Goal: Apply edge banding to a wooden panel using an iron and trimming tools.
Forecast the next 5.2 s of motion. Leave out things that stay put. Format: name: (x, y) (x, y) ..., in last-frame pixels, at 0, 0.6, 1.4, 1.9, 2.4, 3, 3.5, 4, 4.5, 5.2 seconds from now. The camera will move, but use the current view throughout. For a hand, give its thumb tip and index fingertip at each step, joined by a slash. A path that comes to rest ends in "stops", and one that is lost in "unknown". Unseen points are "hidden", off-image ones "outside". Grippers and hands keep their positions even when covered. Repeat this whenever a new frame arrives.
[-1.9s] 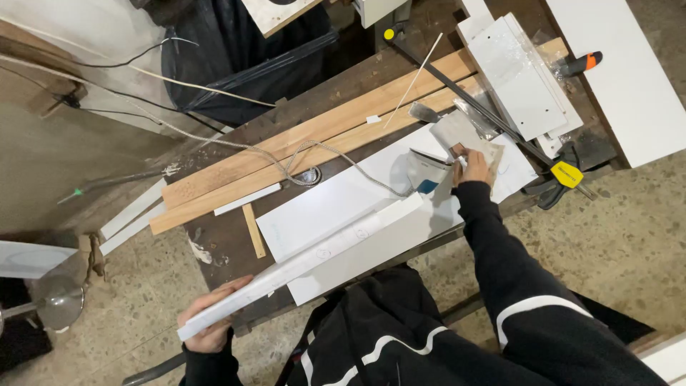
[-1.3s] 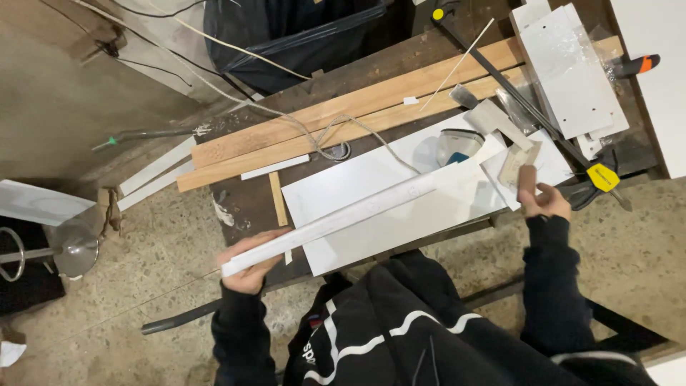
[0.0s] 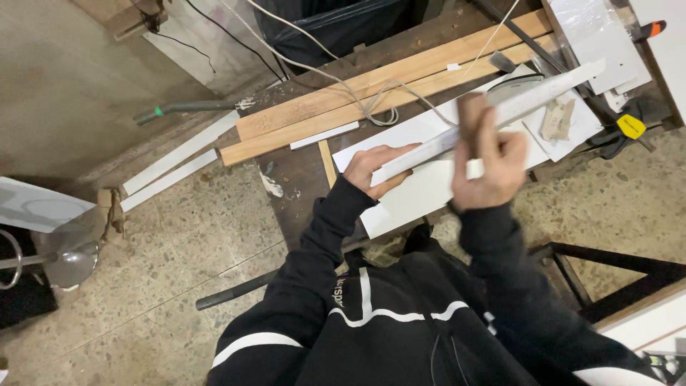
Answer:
folded white paper sheet: (514, 106) (504, 106) (504, 112) (494, 116) (492, 106) (508, 104) (498, 106) (485, 116) (497, 105) (488, 110)
brown wooden block: (472, 120) (460, 121) (394, 151) (533, 86) (450, 126) (478, 111) (422, 135) (505, 96) (481, 113) (548, 66)
left hand: (403, 176)/(416, 146) (400, 169)/(409, 142) (396, 173)/(402, 150) (402, 170)/(409, 142) stops
right hand: (457, 149)/(478, 113) (445, 152)/(463, 118) (405, 172)/(415, 141) (503, 116)/(534, 79) (449, 154)/(466, 115) (473, 139)/(492, 102) (423, 167)/(428, 134) (488, 134)/(514, 94) (489, 131)/(507, 97) (524, 108)/(550, 65)

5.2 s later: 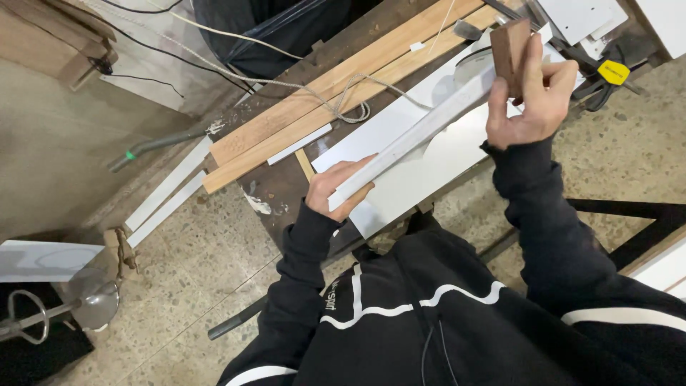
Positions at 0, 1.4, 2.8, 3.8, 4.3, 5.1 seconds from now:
white panel with edge banding: (439, 120) (449, 132) (458, 116) (471, 96) (472, 87) (470, 81)
folded white paper sheet: (461, 102) (474, 115) (482, 99) (475, 94) (490, 74) (476, 82)
brown wooden block: (511, 56) (565, 69) (550, 74) (525, 89) stops
left hand: (368, 188)/(370, 158) (382, 190)/(382, 167) (387, 181)/(378, 151) (464, 110)/(451, 89) (491, 89)/(479, 76) (478, 92)/(463, 80)
right hand: (492, 103)/(511, 56) (621, 53)/(564, 54) (524, 77)/(531, 44) (535, 72)/(528, 70) (510, 70)/(519, 43) (550, 40)/(531, 42)

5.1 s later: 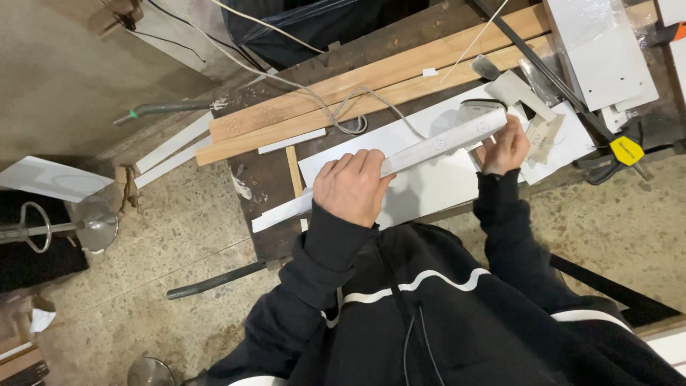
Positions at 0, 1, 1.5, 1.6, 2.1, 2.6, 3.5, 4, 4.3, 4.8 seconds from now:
white panel with edge banding: (384, 168) (371, 176) (372, 184) (371, 186) (366, 189) stops
folded white paper sheet: (416, 154) (406, 160) (388, 173) (383, 175) (379, 179) (378, 179) (378, 182) (382, 182) (394, 179) (397, 177)
white and blue clothes iron: (481, 109) (616, 136) hidden hidden hidden hidden outside (53, 366) (266, 264) (277, 246)
left hand: (391, 179)/(375, 167) (383, 185)/(367, 177) (360, 186)/(361, 182) (359, 188)/(361, 184) (358, 187)/(360, 186) (357, 189)/(358, 187) (359, 188)/(360, 190) (363, 190)/(362, 192) (374, 196)/(361, 193) (374, 198)/(361, 193)
right hand: (511, 123)/(496, 117) (628, 133)/(642, 131) (426, 191)/(454, 195) (410, 181)/(437, 176) (402, 177)/(439, 171) (401, 178)/(439, 177) (398, 176)/(438, 167) (407, 179)/(440, 164) (473, 155)/(511, 162) (470, 152)/(496, 159)

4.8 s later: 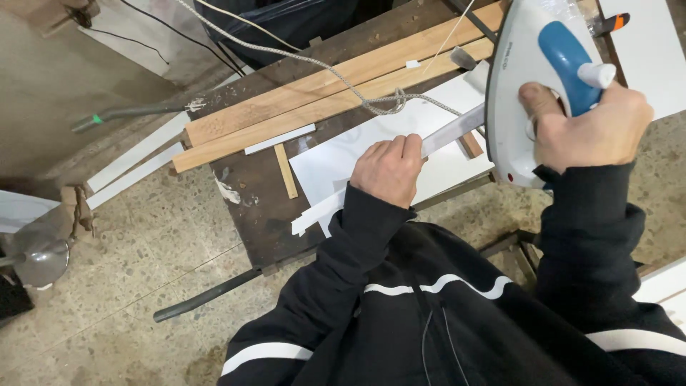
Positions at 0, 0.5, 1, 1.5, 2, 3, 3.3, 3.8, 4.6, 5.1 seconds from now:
white panel with edge banding: (418, 153) (415, 155) (418, 156) (419, 156) (421, 156) (431, 168) (445, 162) (442, 148) (438, 151) (435, 157)
folded white paper sheet: (446, 134) (444, 136) (437, 143) (440, 140) (449, 137) (463, 147) (474, 141) (473, 126) (506, 110) (498, 118)
brown wooden block: (471, 145) (471, 145) (471, 145) (471, 145) (471, 145) (471, 145) hidden hidden (505, 128) (497, 144)
white and blue clothes iron: (541, 84) (533, 87) (499, 109) (502, 103) (532, 87) (489, 44) (466, 87) stops
left hand: (421, 161)/(411, 155) (422, 162)/(408, 159) (413, 163)/(410, 163) (409, 161)/(410, 161) (417, 166)/(412, 164) (439, 173)/(432, 167) (449, 169)/(443, 154) (449, 157)/(441, 140) (440, 158)/(438, 152) (445, 164)/(434, 156)
right hand: (526, 92)/(546, 98) (520, 96)/(550, 86) (484, 124)/(515, 117) (495, 113)/(520, 100) (512, 102)/(545, 95) (478, 67)/(489, 51) (447, 114)/(461, 98) (474, 149)/(485, 139) (461, 142)/(494, 121) (471, 140)/(498, 126)

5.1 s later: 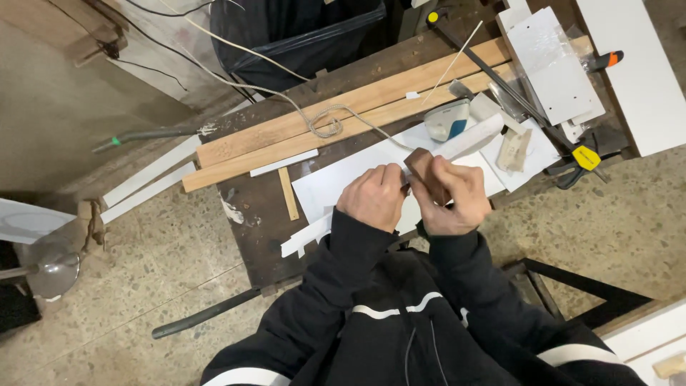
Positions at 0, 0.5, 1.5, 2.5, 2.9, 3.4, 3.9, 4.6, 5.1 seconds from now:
white panel with edge banding: (397, 182) (397, 183) (400, 179) (405, 176) (408, 187) (418, 195) (406, 204) (419, 220) (412, 225)
folded white paper sheet: (450, 150) (415, 171) (422, 168) (433, 162) (441, 169) (451, 173) (442, 186) (452, 196) (419, 209)
brown wooden block: (427, 175) (449, 162) (496, 130) (512, 122) (469, 160) (473, 159) hidden hidden (450, 167)
left hand: (406, 189)/(394, 181) (410, 187)/(394, 184) (403, 187)/(391, 185) (408, 190)/(394, 185) (418, 194)/(405, 188) (424, 200)/(415, 190) (414, 212)/(402, 206) (433, 219)/(428, 198) (368, 273)/(345, 284)
right hand: (429, 168)/(448, 157) (450, 151)/(472, 145) (466, 141)/(490, 138) (496, 126)/(518, 120) (455, 157)/(471, 151) (466, 153)/(478, 140) (461, 171)/(475, 144) (460, 181)/(472, 142) (482, 173)/(485, 156)

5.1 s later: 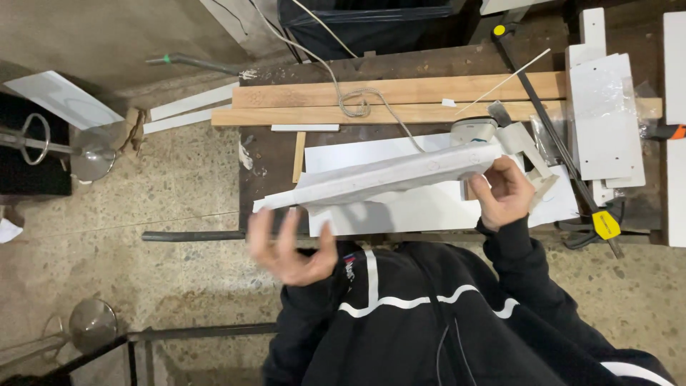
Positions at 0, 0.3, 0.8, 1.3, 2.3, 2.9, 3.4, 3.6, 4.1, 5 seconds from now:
white panel with edge banding: (377, 184) (368, 190) (350, 181) (349, 181) (353, 186) (350, 183) (349, 177) (350, 176) (369, 170) (366, 165)
folded white paper sheet: (391, 175) (386, 176) (602, 76) (557, 102) stops
metal putty knife: (501, 115) (501, 115) (501, 115) (501, 115) (501, 115) (496, 125) (517, 124) (507, 147) (474, 177) (468, 169)
grey-beige sandpaper piece: (521, 143) (521, 143) (521, 143) (521, 143) (517, 133) (540, 135) stops
left hand: (321, 216)/(291, 209) (294, 213)/(255, 185) (283, 204)/(270, 186) (298, 202)/(277, 181) (300, 206)/(284, 185) (292, 206)/(275, 185) (292, 202)/(274, 182) (293, 199)/(276, 178) (428, 166)/(423, 140) (471, 136)/(461, 132)
right hand: (475, 179)/(485, 164) (494, 174)/(496, 175) (633, 143)/(627, 139) (509, 164)/(518, 160) (514, 152)/(524, 144) (498, 157)/(508, 145) (509, 147)/(513, 156) (493, 176)/(502, 162) (469, 184)/(466, 175) (466, 182)/(471, 149)

